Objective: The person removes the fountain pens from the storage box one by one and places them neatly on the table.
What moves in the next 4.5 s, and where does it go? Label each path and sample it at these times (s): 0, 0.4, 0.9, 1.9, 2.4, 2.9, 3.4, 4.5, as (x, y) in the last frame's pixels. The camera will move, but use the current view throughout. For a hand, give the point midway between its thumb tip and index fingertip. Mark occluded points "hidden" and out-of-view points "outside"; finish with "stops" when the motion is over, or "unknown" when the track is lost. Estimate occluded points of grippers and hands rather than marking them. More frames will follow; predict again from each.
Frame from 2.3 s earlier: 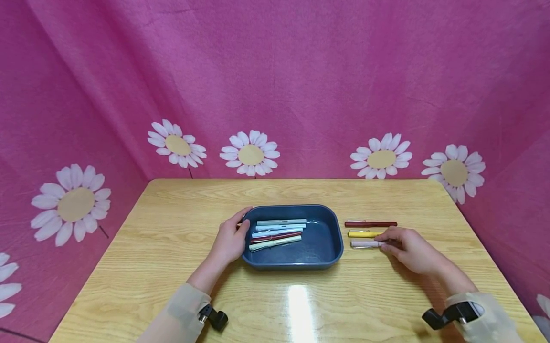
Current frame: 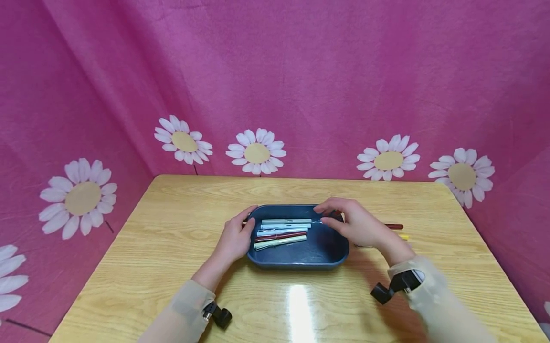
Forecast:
gray-green fountain pen: (286, 221) (286, 221) (286, 221) (285, 224) (284, 225) (284, 220) (289, 222) (323, 228)
right hand: (319, 215) (307, 215) (294, 220) (293, 225) (291, 223) (289, 219) (292, 221) (324, 228)

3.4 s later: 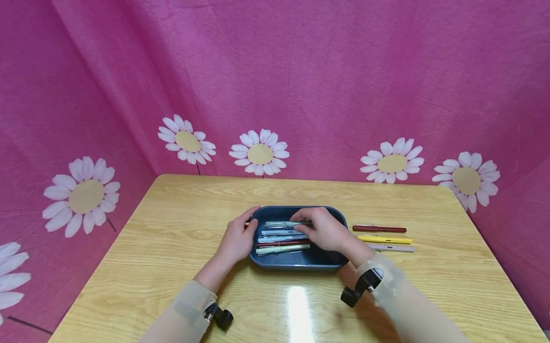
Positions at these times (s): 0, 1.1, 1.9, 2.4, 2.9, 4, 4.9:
gray-green fountain pen: (292, 224) (327, 230) (367, 237) (385, 242) (394, 250) (392, 258) (381, 258)
right hand: (295, 223) (327, 230) (362, 236) (380, 240) (389, 248) (387, 255) (376, 244)

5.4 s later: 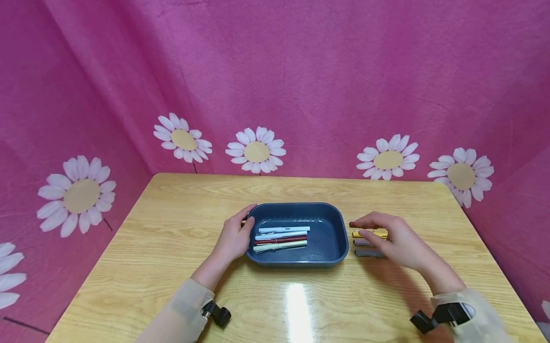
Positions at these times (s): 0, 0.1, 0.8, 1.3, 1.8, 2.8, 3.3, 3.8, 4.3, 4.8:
light blue fountain pen: (284, 230) (284, 230) (284, 230) (284, 230) (284, 230) (284, 230) (286, 230) (287, 226) (294, 222) (308, 220)
right hand: (355, 228) (353, 227) (328, 217) (311, 215) (296, 219) (289, 227) (290, 227) (291, 224) (298, 220) (311, 219)

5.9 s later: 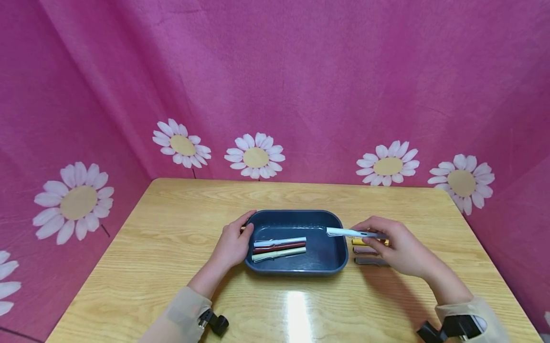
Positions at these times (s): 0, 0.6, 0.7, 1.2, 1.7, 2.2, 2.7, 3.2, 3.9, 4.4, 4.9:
light blue fountain pen: (356, 233) (377, 243) (380, 245) (388, 262) (384, 271) (386, 270) (387, 270) (376, 274) stops
right hand: (357, 234) (374, 243) (378, 245) (389, 261) (385, 271) (386, 270) (387, 272) (383, 259) (352, 235) (332, 227) (316, 224)

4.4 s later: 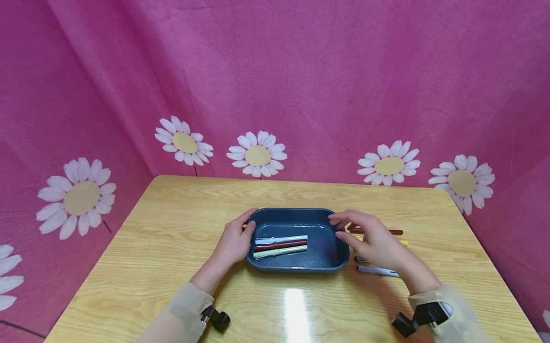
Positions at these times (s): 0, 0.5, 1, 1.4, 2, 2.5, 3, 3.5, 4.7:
light blue fountain pen: (281, 240) (281, 240) (281, 240) (281, 240) (281, 240) (281, 240) (281, 241) (283, 239) (298, 229)
right hand: (334, 225) (318, 223) (305, 224) (296, 225) (285, 229) (283, 233) (284, 236) (285, 235) (301, 227)

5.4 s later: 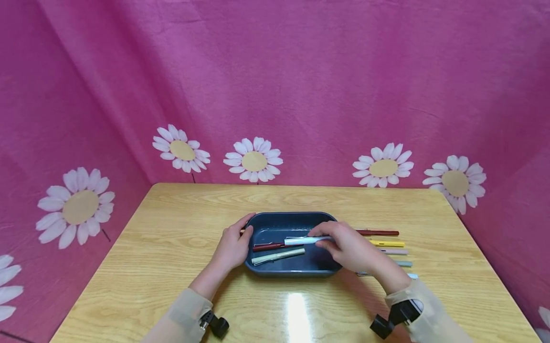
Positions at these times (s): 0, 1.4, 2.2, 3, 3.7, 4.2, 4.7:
light blue fountain pen: (312, 240) (374, 260) (388, 284) stops
right hand: (314, 238) (372, 259) (385, 280) (387, 281) (388, 277) (376, 262) (353, 248)

